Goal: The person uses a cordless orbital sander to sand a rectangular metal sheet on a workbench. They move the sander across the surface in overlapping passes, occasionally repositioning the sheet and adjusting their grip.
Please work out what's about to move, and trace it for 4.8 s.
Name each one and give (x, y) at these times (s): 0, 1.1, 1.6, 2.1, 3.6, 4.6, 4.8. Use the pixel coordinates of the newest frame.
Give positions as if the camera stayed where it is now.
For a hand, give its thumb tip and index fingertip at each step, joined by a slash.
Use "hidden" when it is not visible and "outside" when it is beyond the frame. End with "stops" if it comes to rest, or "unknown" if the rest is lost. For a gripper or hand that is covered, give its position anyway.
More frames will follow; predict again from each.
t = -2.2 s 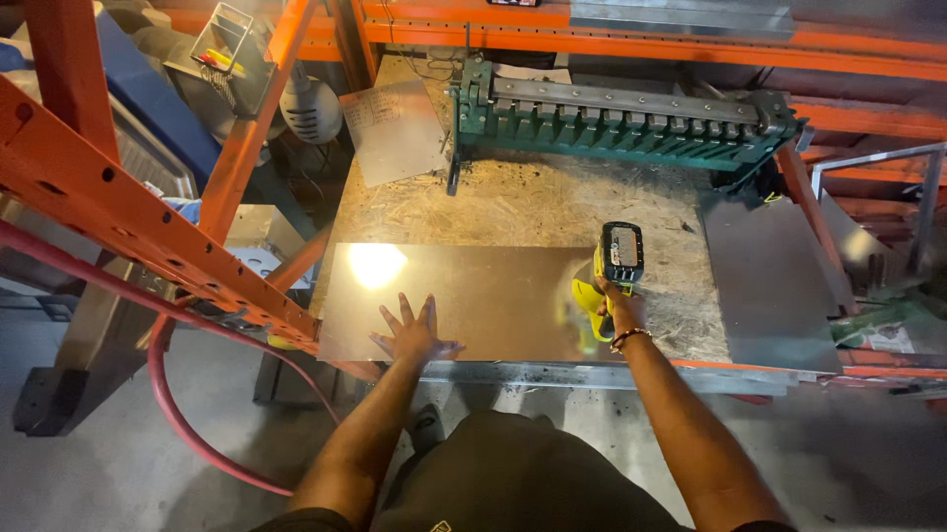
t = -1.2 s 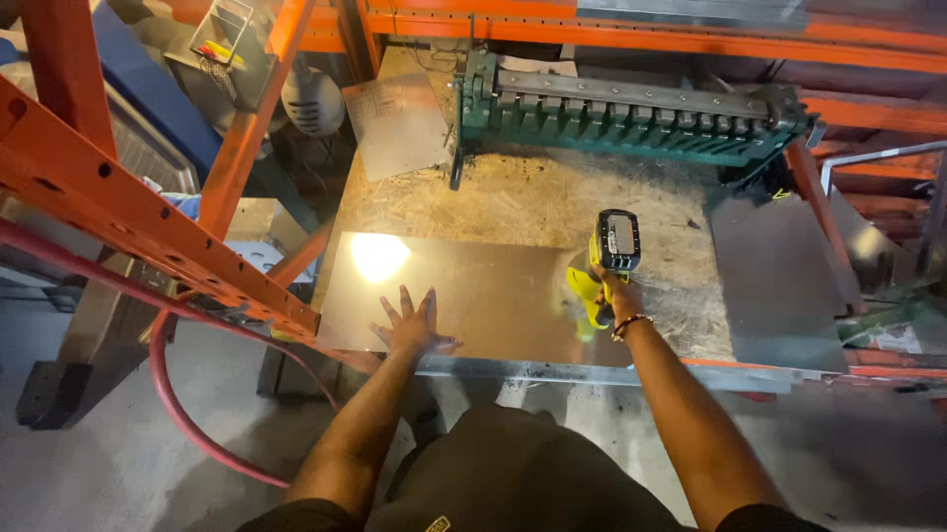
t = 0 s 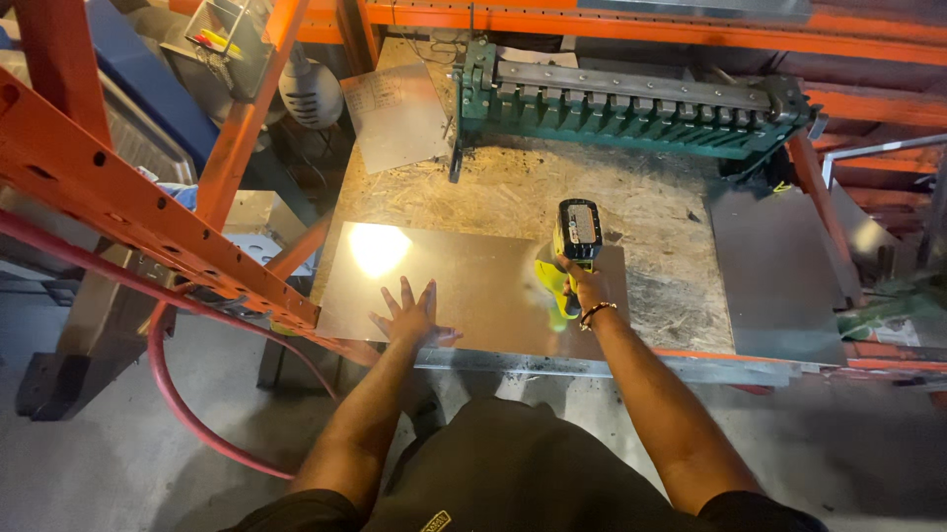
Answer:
yellow-green cordless orbital sander: (570, 256) (545, 263) (562, 279) (582, 298) (609, 267) (573, 279) (586, 286)
right hand: (554, 255)/(564, 274) (532, 266)/(546, 284) (550, 284)/(564, 298) (566, 302)/(580, 315) (593, 264)/(597, 281) (558, 283)/(570, 303) (571, 291)/(581, 311)

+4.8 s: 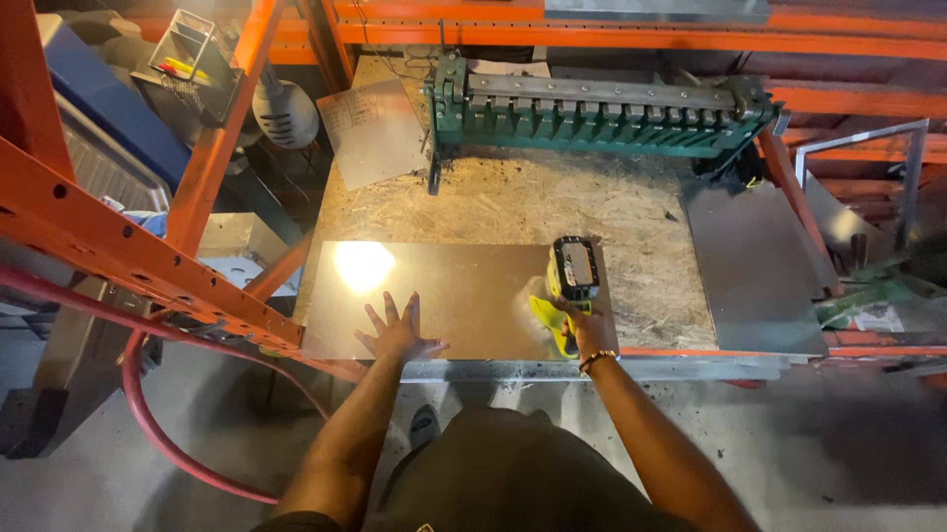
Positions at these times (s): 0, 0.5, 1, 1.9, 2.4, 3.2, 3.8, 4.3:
yellow-green cordless orbital sander: (567, 291) (592, 284) (589, 269) (569, 286) (598, 289) (594, 251) (556, 244) (521, 245)
left hand: (445, 345)/(414, 294) (448, 344)/(415, 295) (430, 306)/(411, 294) (440, 329)/(416, 295) stops
right hand: (552, 296)/(564, 316) (577, 283)/(583, 301) (572, 264)/(578, 284) (553, 278)/(569, 288) (584, 288)/(591, 305) (577, 243)/(583, 265) (541, 242)/(554, 255) (503, 247)/(516, 260)

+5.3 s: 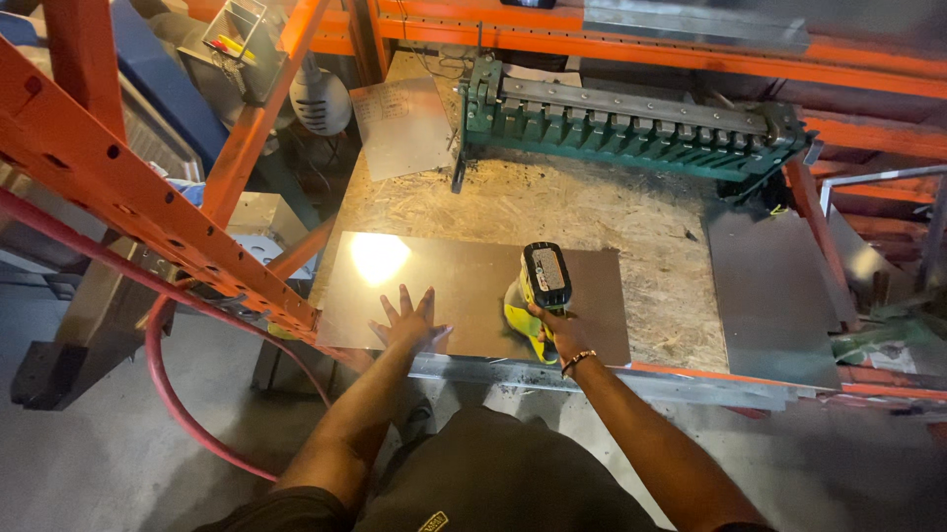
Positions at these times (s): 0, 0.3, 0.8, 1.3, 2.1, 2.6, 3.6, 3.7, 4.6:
yellow-green cordless orbital sander: (539, 299) (559, 317) (595, 325) (594, 294) (545, 252) (501, 266) (566, 314) (573, 315) (631, 324)
right hand: (525, 304)/(539, 318) (543, 324)/(557, 339) (578, 330)/(592, 343) (578, 292)/(590, 304) (527, 255)/(536, 269) (487, 270)/(500, 281) (554, 322)/(567, 335) (561, 322)/(574, 335) (619, 328)/(627, 351)

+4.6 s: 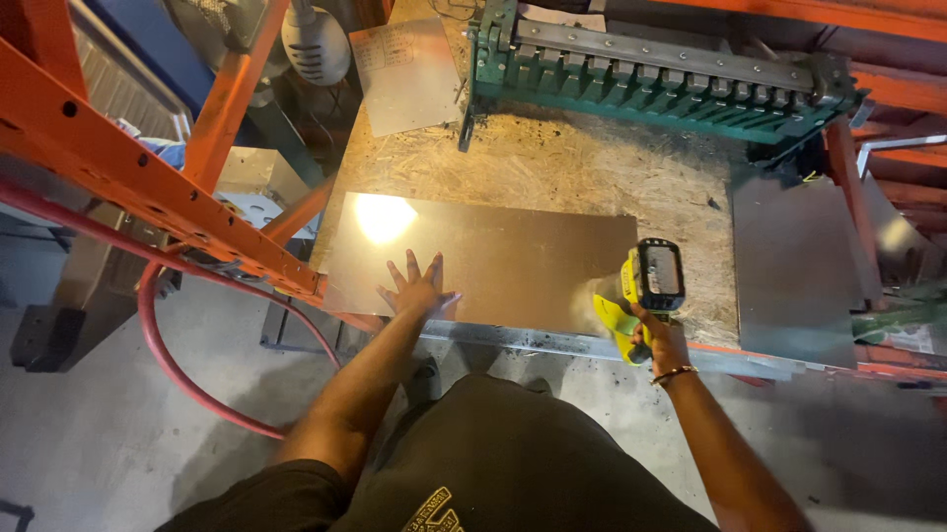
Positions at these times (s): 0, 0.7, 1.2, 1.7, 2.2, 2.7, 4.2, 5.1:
yellow-green cordless orbital sander: (642, 297) (534, 283) (511, 275) (576, 286) (569, 272) (516, 267) (523, 232) (588, 232)
long rectangular shiny metal sheet: (482, 266) (490, 265) (495, 265) (493, 264) (497, 266) (500, 264) (521, 266) (522, 267)
right hand: (629, 301)/(636, 324) (518, 291)/(532, 303) (501, 289)/(515, 304) (561, 289)/(573, 303) (555, 276)/(569, 290) (504, 281)/(516, 291) (504, 235)/(520, 254) (568, 229)/(580, 241)

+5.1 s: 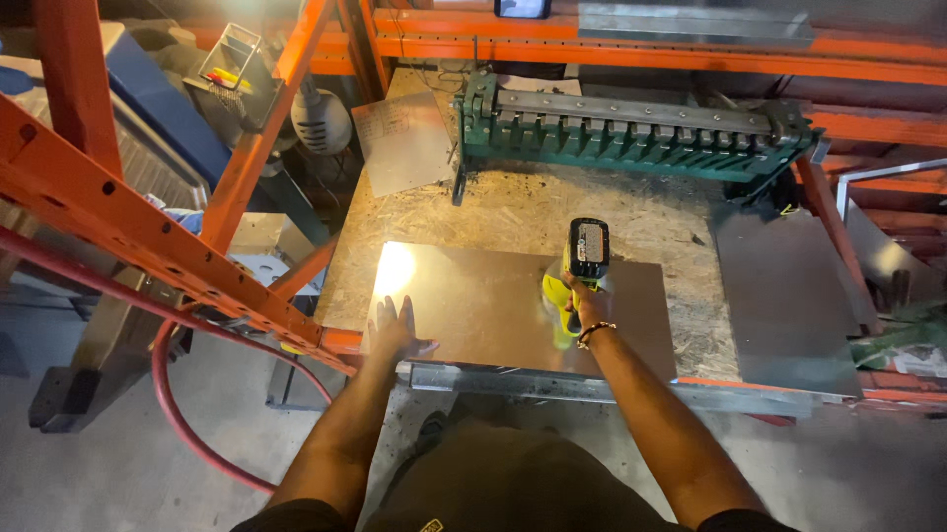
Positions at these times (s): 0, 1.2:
yellow-green cordless orbital sander: (580, 273) (505, 282)
right hand: (561, 272)/(573, 282) (488, 289)/(502, 301)

